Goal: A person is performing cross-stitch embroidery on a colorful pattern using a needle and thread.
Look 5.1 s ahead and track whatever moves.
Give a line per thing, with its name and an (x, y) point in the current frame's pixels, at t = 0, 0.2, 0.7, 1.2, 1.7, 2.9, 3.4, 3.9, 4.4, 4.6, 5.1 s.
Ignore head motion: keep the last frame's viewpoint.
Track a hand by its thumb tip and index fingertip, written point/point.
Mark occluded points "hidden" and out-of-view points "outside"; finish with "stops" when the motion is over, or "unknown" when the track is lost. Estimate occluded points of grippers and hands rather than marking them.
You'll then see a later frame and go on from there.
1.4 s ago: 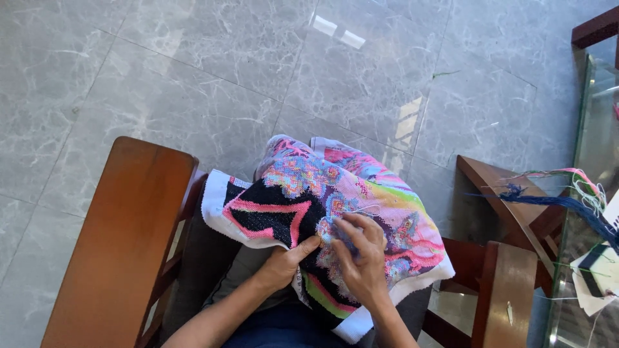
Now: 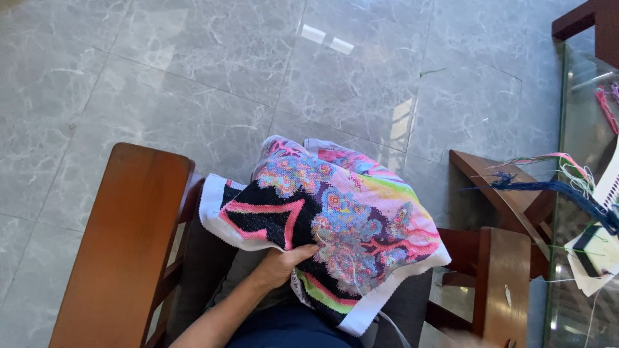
colorful cross-stitch fabric: (329, 222) (329, 221) (328, 214) (327, 214) (327, 214) (328, 211) (329, 209) (327, 211) (324, 208) (322, 214) (326, 214)
needle with pale thread: (395, 327) (334, 243) (320, 227) (319, 225) (317, 226) (320, 224) (322, 223) (325, 232) (310, 221) (333, 215) (330, 218)
left hand: (315, 250)/(317, 241) (318, 251)/(320, 238) (318, 247)/(316, 225) (317, 245)/(314, 226) (312, 230)/(314, 215) (318, 225)/(323, 221) (317, 226)/(326, 222) (319, 248)/(323, 236) (318, 246)/(317, 220) (318, 248)/(319, 225) (313, 244)/(321, 234)
right hand: (423, 329)/(417, 308) (350, 256)/(343, 246) (330, 233)/(324, 227) (330, 230)/(324, 231) (325, 231)/(321, 231) (325, 233)/(323, 224) (324, 232)/(327, 227) (326, 233)/(331, 228) (316, 220)/(313, 223) (355, 178)/(335, 199) (472, 121)/(474, 131)

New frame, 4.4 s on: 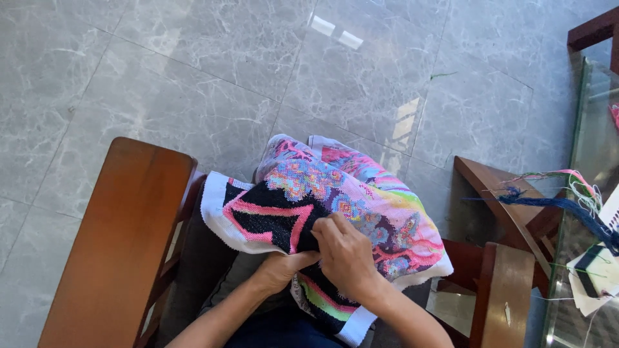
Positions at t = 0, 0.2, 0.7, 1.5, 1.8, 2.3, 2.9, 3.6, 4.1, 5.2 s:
needle with pale thread: (314, 230) (339, 225) (335, 227) (329, 231) (329, 230) (329, 228) (329, 231) (333, 230) (339, 230) (336, 302)
left hand: (321, 253)/(320, 226) (320, 256)/(322, 231) (315, 250)/(323, 240) (318, 237)/(312, 216) (318, 237)/(311, 215) (318, 237)/(311, 215) (323, 235)/(319, 212) (327, 236)/(321, 213) (327, 235)/(322, 214) (320, 252)/(322, 232)
right hand: (321, 229)/(318, 232) (364, 189)/(342, 208) (496, 140)/(497, 151) (342, 238)/(334, 230) (342, 238)/(334, 230) (341, 236)/(333, 229) (341, 227)/(333, 230) (339, 225)/(334, 231) (345, 235)/(342, 224) (386, 323)/(381, 330)

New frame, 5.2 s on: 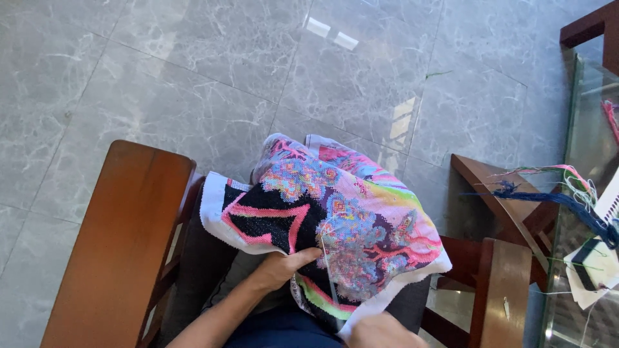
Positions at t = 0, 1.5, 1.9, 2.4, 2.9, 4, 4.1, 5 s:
colorful cross-stitch fabric: (329, 220) (329, 217) (330, 217) (333, 214) (338, 221) stops
needle with pale thread: (336, 302) (323, 235) (324, 234) (324, 226) (341, 251) (337, 251) (337, 252) (353, 265)
left hand: (320, 251)/(321, 231) (322, 250)/(319, 226) (323, 250)/(320, 228) (316, 222)/(316, 218) (332, 249)/(337, 247) (331, 249)/(329, 246) (331, 250)/(329, 248) (346, 261)/(349, 259)
right hand: (386, 321)/(381, 328) (334, 242)/(326, 237) (330, 240)/(327, 236) (329, 234)/(326, 228) (346, 260)/(344, 253) (338, 259)/(340, 252) (339, 259)/(341, 251) (350, 277)/(359, 267)

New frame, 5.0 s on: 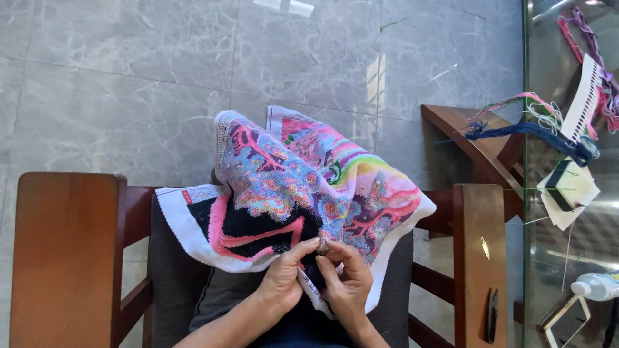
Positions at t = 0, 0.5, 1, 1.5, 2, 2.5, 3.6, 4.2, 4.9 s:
needle with pale thread: (323, 245) (325, 244) (347, 248) stops
left hand: (317, 241)/(320, 238) (317, 238)/(321, 231) (335, 243)/(341, 239) (335, 243)/(341, 238) (334, 245)/(340, 238) (334, 242)/(337, 238) (339, 248)/(350, 244) (339, 247)/(343, 244) (340, 246)/(342, 241)
right hand: (322, 257)/(328, 245) (328, 252)/(329, 244) (351, 253)/(350, 249) (354, 253)/(351, 248) (353, 252)/(349, 251) (349, 250)/(347, 245) (345, 255)/(347, 254) stops

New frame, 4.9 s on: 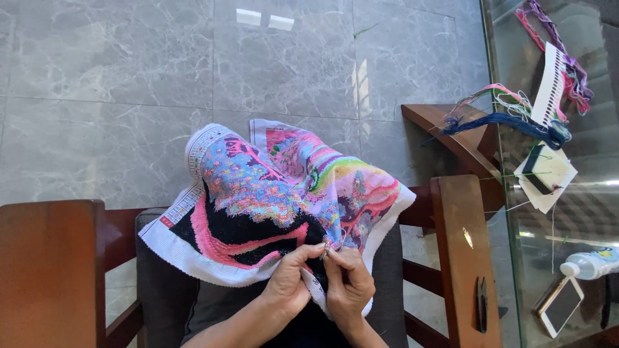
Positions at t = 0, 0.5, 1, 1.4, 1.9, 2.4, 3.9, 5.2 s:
colorful cross-stitch fabric: (294, 207) (295, 207) (296, 207) (297, 208) (298, 206) (280, 213) (269, 201) (272, 202)
needle with pale thread: (327, 249) (332, 251) (334, 252) (335, 250) (335, 248) (294, 230) (292, 189) (269, 229)
left hand: (323, 248)/(324, 243) (326, 248)/(330, 245) (329, 249)/(333, 245) (328, 246)/(333, 242) (327, 247)/(334, 244) (283, 243)/(292, 229) (268, 243)/(271, 219) (269, 237)/(269, 220)
right hand: (328, 257)/(329, 255) (332, 259)/(335, 255) (335, 258)/(337, 255) (335, 258)/(338, 256) (331, 255)/(337, 253) (290, 242)/(297, 216) (306, 208)/(298, 197) (277, 229)/(272, 223)

